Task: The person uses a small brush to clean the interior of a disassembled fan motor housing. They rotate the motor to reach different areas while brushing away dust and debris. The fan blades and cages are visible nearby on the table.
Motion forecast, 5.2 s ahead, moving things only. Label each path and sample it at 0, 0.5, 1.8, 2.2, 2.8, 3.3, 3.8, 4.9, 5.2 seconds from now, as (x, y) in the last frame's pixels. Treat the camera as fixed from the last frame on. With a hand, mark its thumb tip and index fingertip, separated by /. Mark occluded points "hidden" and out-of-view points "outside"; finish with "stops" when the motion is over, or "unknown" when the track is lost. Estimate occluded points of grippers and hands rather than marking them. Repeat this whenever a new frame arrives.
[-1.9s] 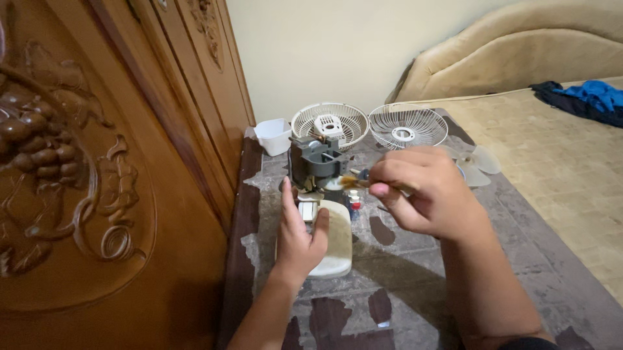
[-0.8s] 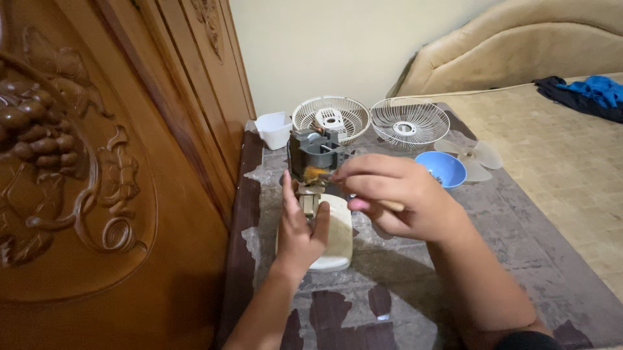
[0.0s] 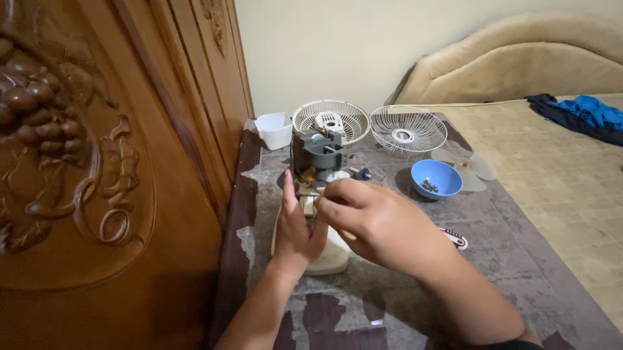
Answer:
small wooden-handled paintbrush: (326, 204) (310, 197) (302, 201) (300, 199) (302, 197) (306, 190) (305, 201) (376, 142) (359, 150)
left hand: (326, 208)/(285, 173) (327, 209)/(321, 187) (332, 205)/(321, 179) (321, 198)/(314, 175) (319, 199)/(304, 168) (325, 201)/(313, 170) (328, 204)/(306, 169) (319, 208)/(285, 174) (319, 208)/(285, 174)
right hand: (335, 227)/(320, 209) (328, 239)/(305, 217) (291, 214)/(298, 203) (286, 218)/(298, 204) (286, 218)/(303, 203) (291, 210)/(306, 196) (293, 212)/(309, 206) (381, 148)/(391, 140) (367, 157)/(375, 149)

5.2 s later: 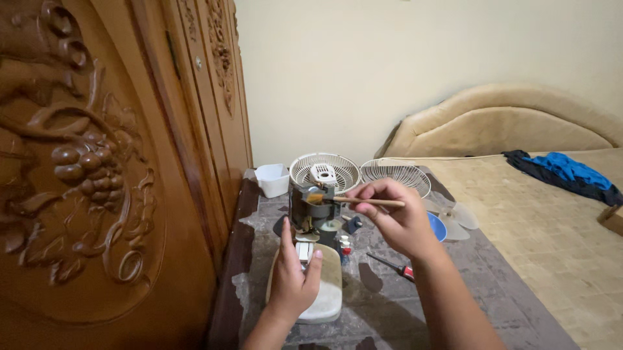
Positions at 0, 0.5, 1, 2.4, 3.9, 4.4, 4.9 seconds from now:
small wooden-handled paintbrush: (354, 200) (364, 195) (367, 192) (375, 192) (377, 184) (372, 186) (379, 186)
right hand: (361, 207)/(368, 200) (366, 200)/(374, 194) (368, 196)/(378, 191) (385, 185)/(379, 187) (394, 176)/(383, 177) (392, 176)/(379, 181) (407, 172)/(388, 177)

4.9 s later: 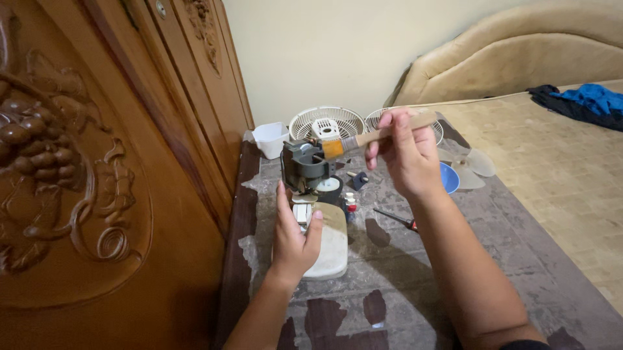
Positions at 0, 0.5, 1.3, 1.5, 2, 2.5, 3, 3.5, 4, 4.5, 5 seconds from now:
small wooden-handled paintbrush: (375, 135) (381, 136) (379, 162) (376, 163) (373, 169) (359, 176) (366, 175) (361, 174) (362, 173) (365, 177) (359, 174)
right hand: (405, 116)/(385, 124) (409, 114)/(387, 128) (402, 140)/(386, 152) (395, 148)/(381, 156) (388, 150)/(376, 161) (361, 173)/(362, 174) (368, 175)/(369, 172) (366, 172)/(365, 172) (362, 169)/(365, 168) (367, 174)/(368, 172) (359, 169)/(360, 168)

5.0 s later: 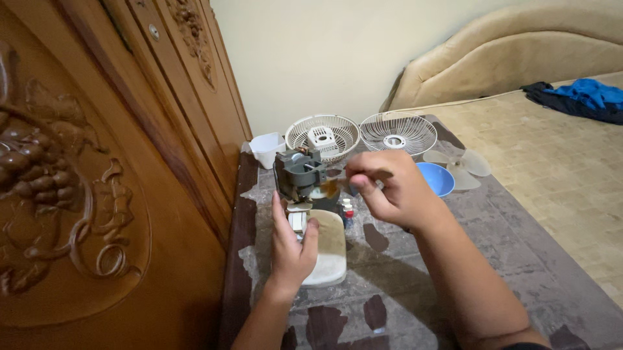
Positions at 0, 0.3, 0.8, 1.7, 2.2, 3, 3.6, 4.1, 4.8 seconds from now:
small wooden-handled paintbrush: (350, 182) (346, 182) (345, 182) (353, 180) (349, 196) (312, 210) (311, 212) (302, 216) (295, 215)
left hand: (312, 221)/(277, 191) (311, 221)/(277, 191) (312, 221)/(278, 190) (314, 220)/(278, 191) (314, 219)/(277, 190) (314, 218)/(293, 189) (313, 221)/(275, 188) (308, 217)/(276, 186) (296, 209)/(297, 189)
right hand: (349, 177)/(351, 176) (346, 182)/(350, 182) (343, 191)/(335, 182) (354, 187)/(348, 183) (340, 204)/(337, 197) (307, 218)/(302, 200) (310, 233)/(306, 220) (294, 227)/(293, 208) (290, 225)/(290, 207)

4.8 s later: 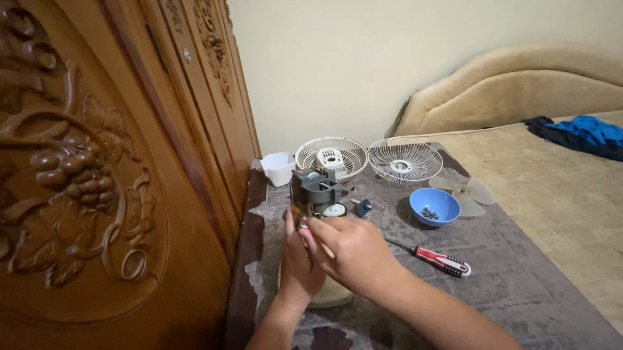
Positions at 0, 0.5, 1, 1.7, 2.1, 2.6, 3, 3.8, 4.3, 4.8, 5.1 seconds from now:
small wooden-handled paintbrush: (311, 231) (310, 231) (308, 232) (327, 227) (318, 229) (317, 226) (321, 227) (331, 230) (340, 232) stops
left hand: (312, 226)/(312, 207) (314, 227)/(308, 205) (312, 228)/(308, 208) (324, 237)/(289, 207) stops
right hand: (306, 241)/(307, 224) (305, 243)/(308, 226) (303, 243)/(306, 226) (320, 235)/(323, 227) (321, 248)/(314, 234) (321, 247)/(311, 228) (323, 246)/(323, 234) (329, 249)/(322, 229) (341, 254)/(335, 235) (339, 252)/(330, 233) (341, 251)/(327, 228)

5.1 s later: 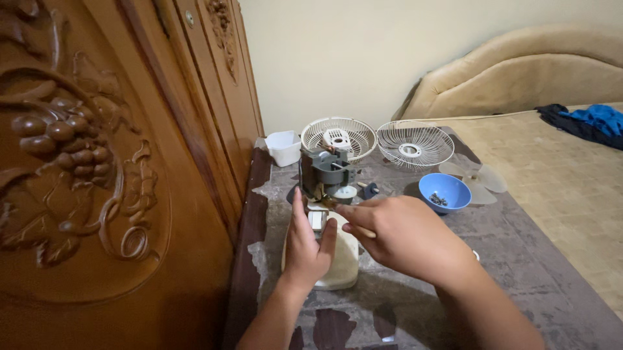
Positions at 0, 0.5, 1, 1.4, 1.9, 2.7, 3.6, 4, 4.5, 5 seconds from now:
small wooden-handled paintbrush: (350, 218) (345, 213) (352, 211) (359, 219) (374, 184) (388, 189) (359, 218) (363, 226) (364, 235) (364, 236)
left hand: (333, 221)/(298, 189) (332, 222)/(297, 190) (331, 222)/(297, 189) (332, 221)/(296, 188) (330, 222)/(296, 189) (325, 224)/(299, 188) (306, 216)/(317, 194) (306, 216)/(315, 196) (307, 216)/(316, 195) (309, 215)/(323, 199)
right hand: (349, 233)/(336, 209) (355, 234)/(335, 209) (356, 230)/(339, 211) (363, 230)/(338, 208) (376, 192)/(355, 189) (399, 192)/(381, 188) (377, 217)/(363, 215) (376, 223)/(363, 223) (375, 229)/(361, 230) (375, 235)/(362, 232)

